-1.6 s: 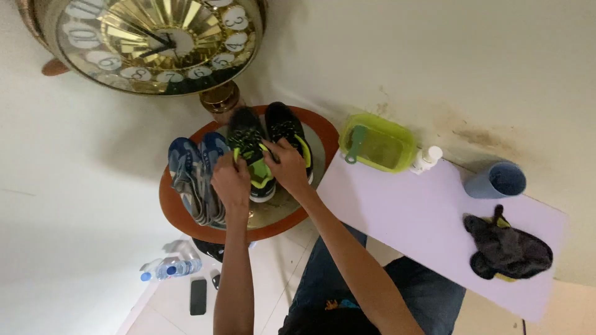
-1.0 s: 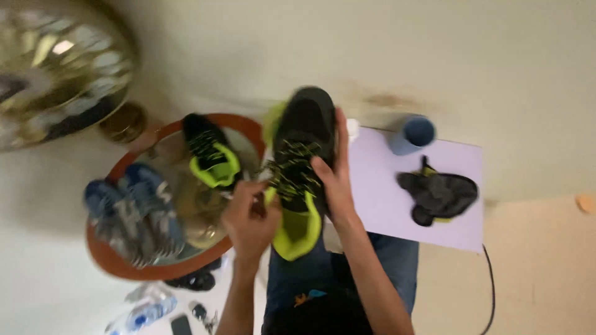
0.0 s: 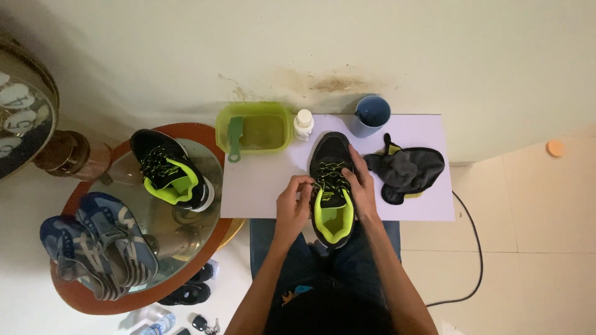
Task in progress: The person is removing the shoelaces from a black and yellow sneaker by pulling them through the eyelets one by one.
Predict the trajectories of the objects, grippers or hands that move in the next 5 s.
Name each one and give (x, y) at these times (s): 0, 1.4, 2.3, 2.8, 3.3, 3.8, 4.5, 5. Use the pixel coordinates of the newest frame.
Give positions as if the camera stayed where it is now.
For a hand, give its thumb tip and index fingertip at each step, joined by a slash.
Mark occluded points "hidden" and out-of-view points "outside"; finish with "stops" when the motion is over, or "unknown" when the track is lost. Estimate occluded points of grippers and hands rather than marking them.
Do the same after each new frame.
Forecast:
black shoelace with yellow flecks: (330, 176) (333, 181) (325, 180) (321, 183) (320, 184) (318, 186) (337, 177) (337, 176)
left hand: (306, 184)/(312, 183) (327, 192)/(324, 187) (300, 183)/(309, 179) (305, 182)/(312, 185) (302, 179)/(314, 187) (305, 180)/(311, 184) (337, 194)/(340, 184) (359, 208)/(349, 183)
right hand: (343, 169)/(350, 145) (347, 186)/(336, 168) (352, 184)/(344, 171) (346, 185)/(334, 172) (345, 184)/(333, 170) (344, 183)/(333, 170) (356, 190)/(357, 188) (358, 187)/(350, 193)

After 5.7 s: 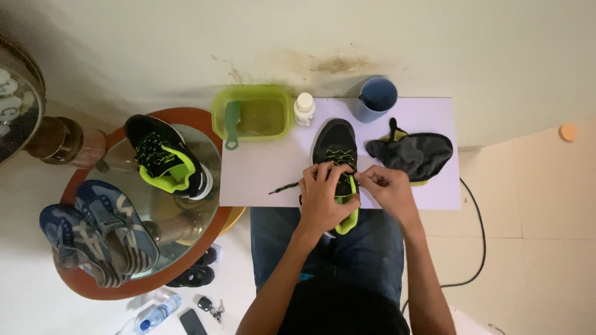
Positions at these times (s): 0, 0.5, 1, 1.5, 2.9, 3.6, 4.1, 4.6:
left hand: (355, 198)/(350, 172) (359, 197)/(347, 175) (358, 190)/(354, 179) (356, 193)/(352, 178) (355, 196)/(338, 162) (319, 169)/(321, 162) (324, 173)/(326, 171) (326, 170)/(322, 174)
right hand: (355, 178)/(359, 185) (360, 187)/(358, 179) (367, 182)/(358, 186) (378, 174)/(375, 173) (349, 168)/(352, 169) (356, 169)/(358, 146) (350, 168)/(339, 151) (349, 169)/(336, 158)

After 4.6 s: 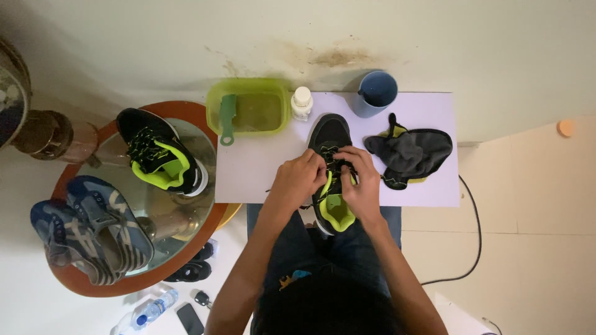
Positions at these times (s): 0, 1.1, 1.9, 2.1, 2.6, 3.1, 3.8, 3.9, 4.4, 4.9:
black shoelace with yellow flecks: (330, 160) (329, 160) (329, 160) (327, 161) (325, 160) (322, 159) (318, 159) stops
left hand: (324, 167)/(320, 170) (326, 161)/(322, 161) (325, 167)/(320, 167) (312, 154)/(310, 155) (322, 162)/(313, 157) (325, 167)/(321, 164) (303, 159)/(291, 149) (323, 169)/(321, 161) (312, 160)/(314, 161) (300, 161)/(304, 164)
right hand: (348, 166)/(335, 155) (334, 170)/(330, 162) (336, 167)/(333, 161) (337, 167)/(333, 161) (337, 167)/(332, 160) (339, 167)/(334, 160) stops

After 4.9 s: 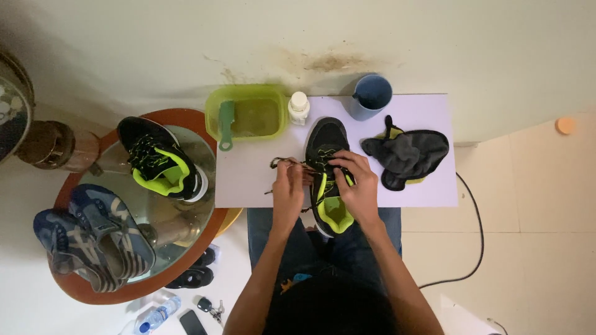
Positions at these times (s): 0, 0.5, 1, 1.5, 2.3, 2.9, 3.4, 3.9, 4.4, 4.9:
black shoelace with yellow flecks: (313, 165) (312, 164) (328, 156) (330, 157) (331, 158) (335, 158) stops
left hand: (296, 165)/(301, 168) (301, 172)/(305, 176) (358, 198)/(349, 172) (351, 194)/(346, 174) (348, 192)/(344, 175) (347, 192)/(344, 176) (348, 193)/(343, 174) (347, 194)/(343, 175) (347, 193)/(343, 173) (352, 191)/(335, 159)
right hand: (338, 167)/(330, 160) (347, 163)/(339, 158) (352, 172)/(353, 169) (362, 163)/(354, 173) (354, 184)/(355, 182) (403, 151)/(400, 157) (349, 170)/(347, 166) (385, 160)/(381, 164) (351, 173)/(355, 175) (355, 172)/(356, 188)

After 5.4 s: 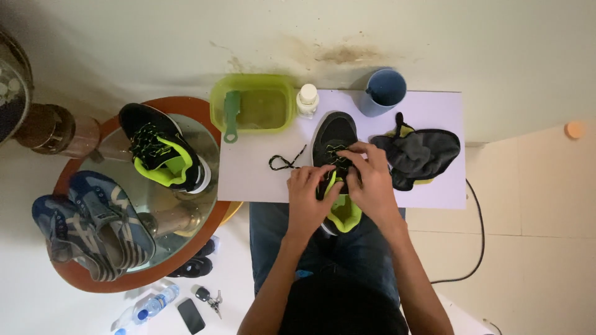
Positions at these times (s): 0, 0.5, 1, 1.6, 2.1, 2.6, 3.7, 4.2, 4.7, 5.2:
black shoelace with yellow flecks: (334, 156) (336, 156) (335, 156) (332, 154) (332, 156) (329, 155) (328, 152) stops
left hand: (342, 183)/(334, 168) (329, 163)/(333, 160) (334, 163)/(325, 156) (313, 153)/(314, 153) (297, 147)/(301, 153) (305, 148)/(308, 155) (329, 157)/(323, 168) (296, 136)/(301, 152) (328, 150)/(327, 165) (330, 159)/(321, 174)
right hand: (354, 166)/(340, 152) (360, 158)/(355, 143) (357, 161)/(359, 150) (359, 161)/(360, 158) stops

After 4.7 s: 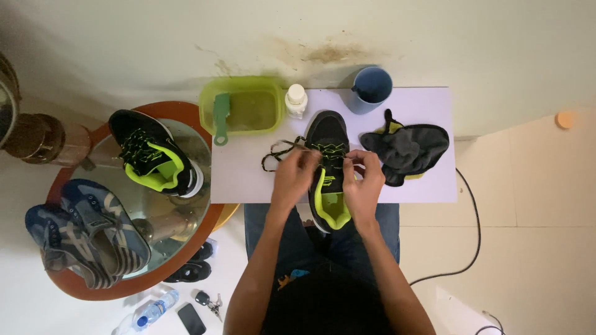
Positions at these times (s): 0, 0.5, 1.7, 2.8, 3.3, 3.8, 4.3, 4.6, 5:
black shoelace with yellow flecks: (312, 151) (313, 152) (314, 152) (323, 150) (325, 150) (329, 152) stops
left hand: (317, 149)/(317, 164) (319, 158)/(311, 173) (315, 156)/(311, 172) (349, 191)/(331, 163) (344, 190)/(326, 162) (329, 167)/(324, 161) (319, 181)/(315, 154) (319, 186)/(323, 157) (324, 183)/(325, 145)
right hand: (349, 159)/(348, 157) (349, 158)/(349, 158) (353, 157)/(348, 157) (347, 161)/(348, 153) (347, 155)/(348, 165) (352, 166)/(350, 159) (379, 158)/(375, 157) (364, 154)/(365, 148) (357, 159)/(352, 157)

